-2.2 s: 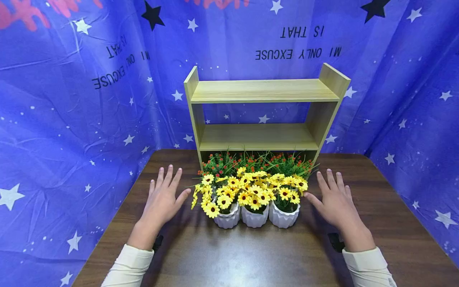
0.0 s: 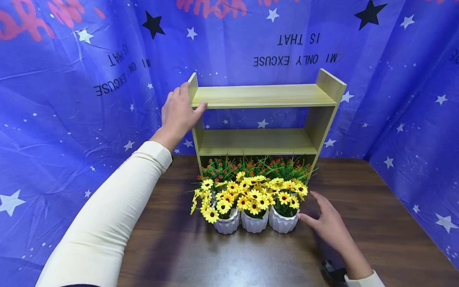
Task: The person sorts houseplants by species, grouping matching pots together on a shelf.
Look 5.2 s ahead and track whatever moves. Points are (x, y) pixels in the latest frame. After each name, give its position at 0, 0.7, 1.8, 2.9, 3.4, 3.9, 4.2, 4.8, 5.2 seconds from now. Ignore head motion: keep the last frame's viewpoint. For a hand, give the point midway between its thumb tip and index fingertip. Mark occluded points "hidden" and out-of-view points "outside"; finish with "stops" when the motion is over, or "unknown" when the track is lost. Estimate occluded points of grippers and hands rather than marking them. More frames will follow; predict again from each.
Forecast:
yellow daisies in white ribbed pot: (285, 208) (285, 208) (285, 207) (302, 174) (312, 146) (319, 113) (320, 98) (317, 82) (314, 76)
right hand: (305, 204) (290, 213) (288, 210) (305, 182) (314, 155) (321, 123) (324, 107) (324, 91) (320, 85)

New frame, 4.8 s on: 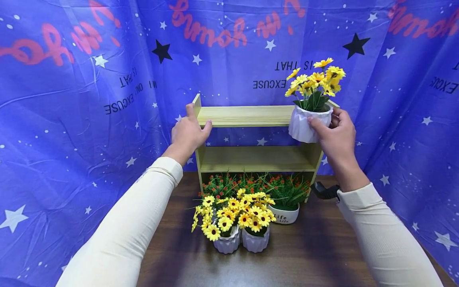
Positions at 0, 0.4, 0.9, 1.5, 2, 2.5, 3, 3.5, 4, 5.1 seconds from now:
yellow daisies in white ribbed pot: (313, 104) (309, 99) (307, 93) (304, 89) stops
right hand: (319, 113) (315, 107) (312, 101) (310, 98) (310, 96) (309, 96) (308, 96) (314, 101) (297, 162) (270, 223)

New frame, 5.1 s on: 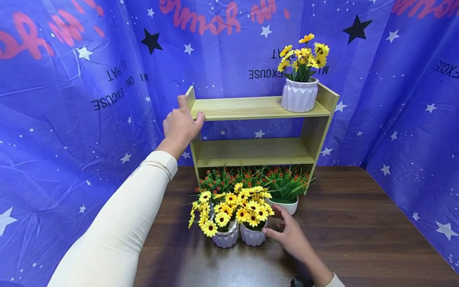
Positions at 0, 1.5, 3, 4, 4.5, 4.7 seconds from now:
yellow daisies in white ribbed pot: (253, 218) (253, 217) (263, 194) (268, 170) (265, 153) (265, 140)
right hand: (268, 217) (256, 225) (268, 204) (274, 182) (271, 164) (271, 152)

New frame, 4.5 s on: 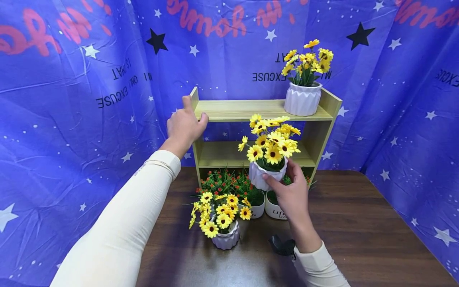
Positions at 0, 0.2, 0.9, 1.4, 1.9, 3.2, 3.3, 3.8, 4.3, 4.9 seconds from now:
yellow daisies in white ribbed pot: (269, 155) (269, 142) (271, 102) (268, 94) (265, 85) (260, 80) stops
right hand: (273, 167) (273, 155) (276, 115) (273, 105) (270, 97) (265, 90) (265, 90) (265, 95) (271, 118) (279, 151)

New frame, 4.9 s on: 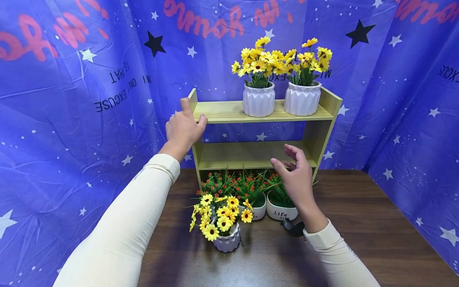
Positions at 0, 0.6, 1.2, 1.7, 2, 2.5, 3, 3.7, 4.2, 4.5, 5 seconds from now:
yellow daisies in white ribbed pot: (224, 225) (224, 225) (224, 225) (224, 225) (224, 225) (224, 225) (223, 225) (215, 227) stops
right hand: (279, 152) (273, 183) (264, 205) (256, 220) (251, 227) (239, 234) (234, 235) (223, 232) stops

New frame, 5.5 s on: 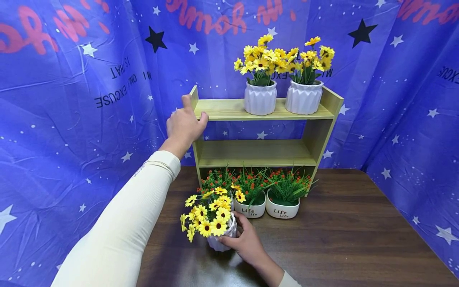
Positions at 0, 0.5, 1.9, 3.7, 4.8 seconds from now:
yellow daisies in white ribbed pot: (215, 221) (225, 206) (238, 150) (216, 120) (217, 123)
right hand: (224, 226) (231, 214) (246, 157) (223, 126) (225, 131)

